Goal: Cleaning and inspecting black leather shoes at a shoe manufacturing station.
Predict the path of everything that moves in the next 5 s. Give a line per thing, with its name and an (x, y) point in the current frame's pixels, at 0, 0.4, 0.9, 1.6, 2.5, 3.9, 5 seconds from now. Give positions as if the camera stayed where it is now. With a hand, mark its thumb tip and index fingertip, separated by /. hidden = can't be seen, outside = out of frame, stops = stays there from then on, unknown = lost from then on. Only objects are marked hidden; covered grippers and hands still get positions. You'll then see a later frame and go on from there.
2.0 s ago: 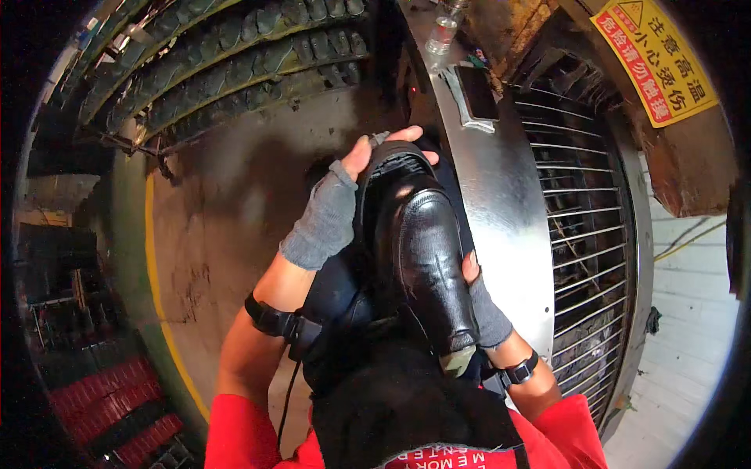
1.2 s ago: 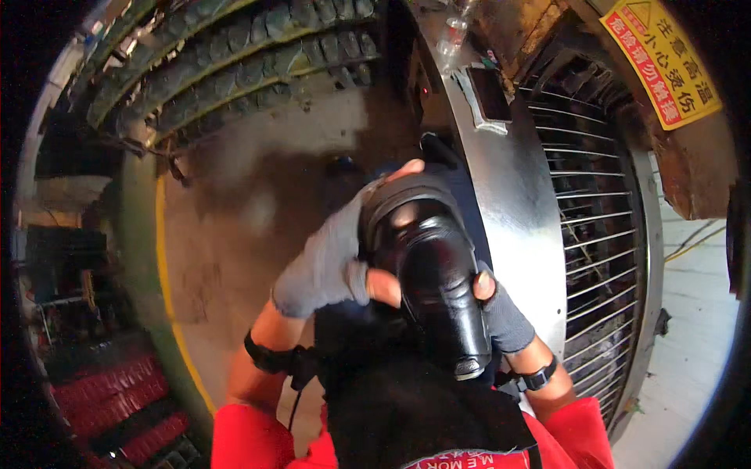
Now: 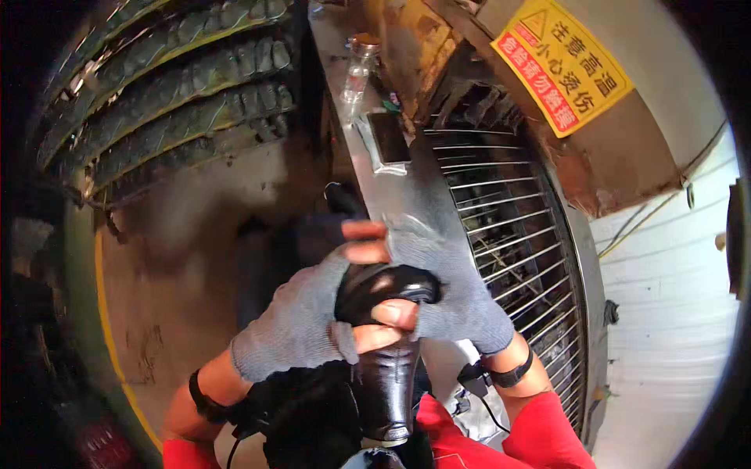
black leather shoe: (387, 340) (334, 253) (400, 310) (327, 290) (340, 275) (522, 327) (563, 412)
left hand: (391, 333)/(381, 251) (353, 263)/(282, 184) (380, 346)/(329, 288) (302, 339)/(329, 323) (337, 292)/(323, 254) (328, 307)/(345, 285) (261, 333)/(247, 339)
right hand: (376, 323)/(360, 253) (383, 357)/(398, 255) (443, 305)/(424, 287) (361, 269)/(363, 238) (354, 292)/(359, 264) (542, 342)/(534, 331) (364, 304)/(376, 299)

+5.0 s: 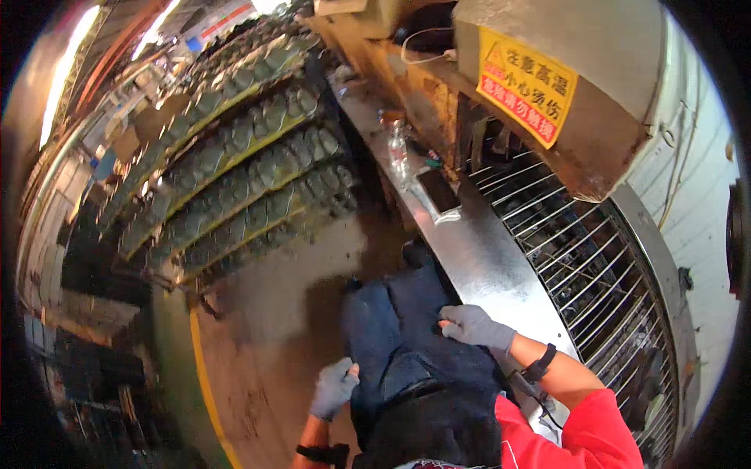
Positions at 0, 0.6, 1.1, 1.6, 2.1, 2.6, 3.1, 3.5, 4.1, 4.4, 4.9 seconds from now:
left hand: (358, 368)/(347, 376) (306, 368)/(318, 370) (285, 369)/(279, 357) (210, 417)/(220, 401) (311, 332)/(304, 318) (345, 291)/(339, 296) (346, 309)/(336, 311) (347, 303)/(341, 307) (473, 134)/(471, 133) (484, 110)/(474, 107) (503, 125)/(493, 121)
right hand: (440, 329)/(451, 325) (451, 279)/(448, 279) (451, 248)/(446, 223) (532, 276)/(530, 276) (420, 307)/(432, 293) (493, 332)/(478, 318) (501, 298)/(495, 296) (503, 296)/(498, 301) (503, 293)/(504, 282) (517, 287)/(514, 284) (506, 291)/(506, 280)

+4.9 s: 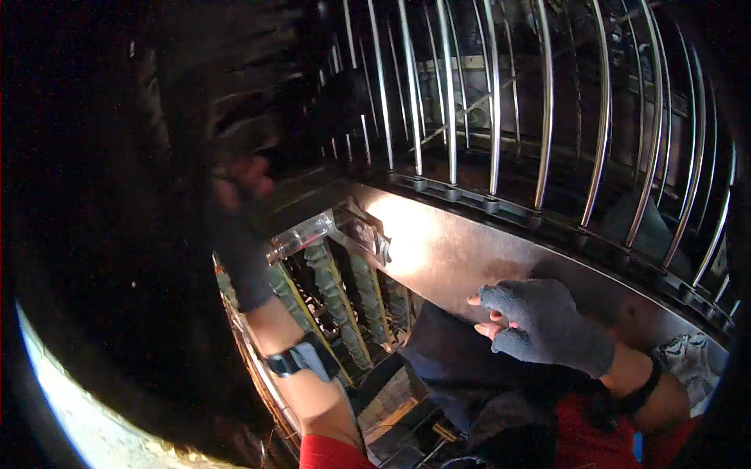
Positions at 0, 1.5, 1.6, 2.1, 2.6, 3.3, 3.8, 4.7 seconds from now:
left hand: (243, 187)/(251, 165) (522, 347)/(511, 333) (520, 344)/(510, 332) (522, 346)/(534, 341) (545, 353)/(552, 344) (525, 364)/(537, 359) (504, 329)/(514, 326) (505, 337)/(513, 336)
right hand: (485, 336)/(485, 304) (494, 268)/(456, 244) (492, 258)/(456, 234) (492, 264)/(451, 254) (508, 240)/(471, 214) (488, 255)/(455, 233) (483, 257)/(456, 221) (469, 247)/(429, 228)

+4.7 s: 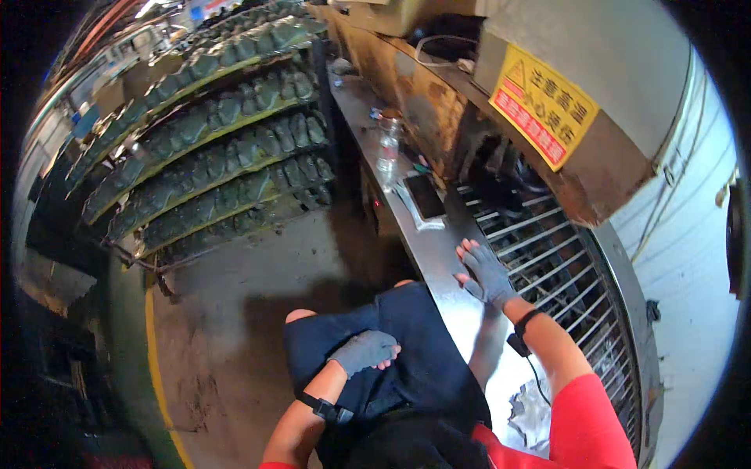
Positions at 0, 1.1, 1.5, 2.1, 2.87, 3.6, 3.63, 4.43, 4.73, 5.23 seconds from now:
crumpled off-white rag: (530, 416) (461, 271) (465, 225) (448, 258) (512, 385) (486, 303) (498, 323) (524, 430) hidden hidden
left hand: (399, 351)/(395, 358) (387, 357)/(384, 365) (383, 356)/(384, 363) (386, 355)/(384, 363) (380, 361)/(377, 368) (384, 356)/(382, 363) (384, 356)/(381, 363) (388, 353)/(388, 359) (401, 348)/(399, 359) (400, 346)/(393, 354)
right hand: (461, 277)/(462, 249) (467, 299)/(476, 267) (461, 229)/(475, 208) (449, 285)/(453, 253) (506, 419)/(514, 391) (492, 340)/(498, 307) (498, 359)/(504, 326) (453, 262)/(460, 235) (454, 265)/(461, 241) (458, 258)/(463, 236)

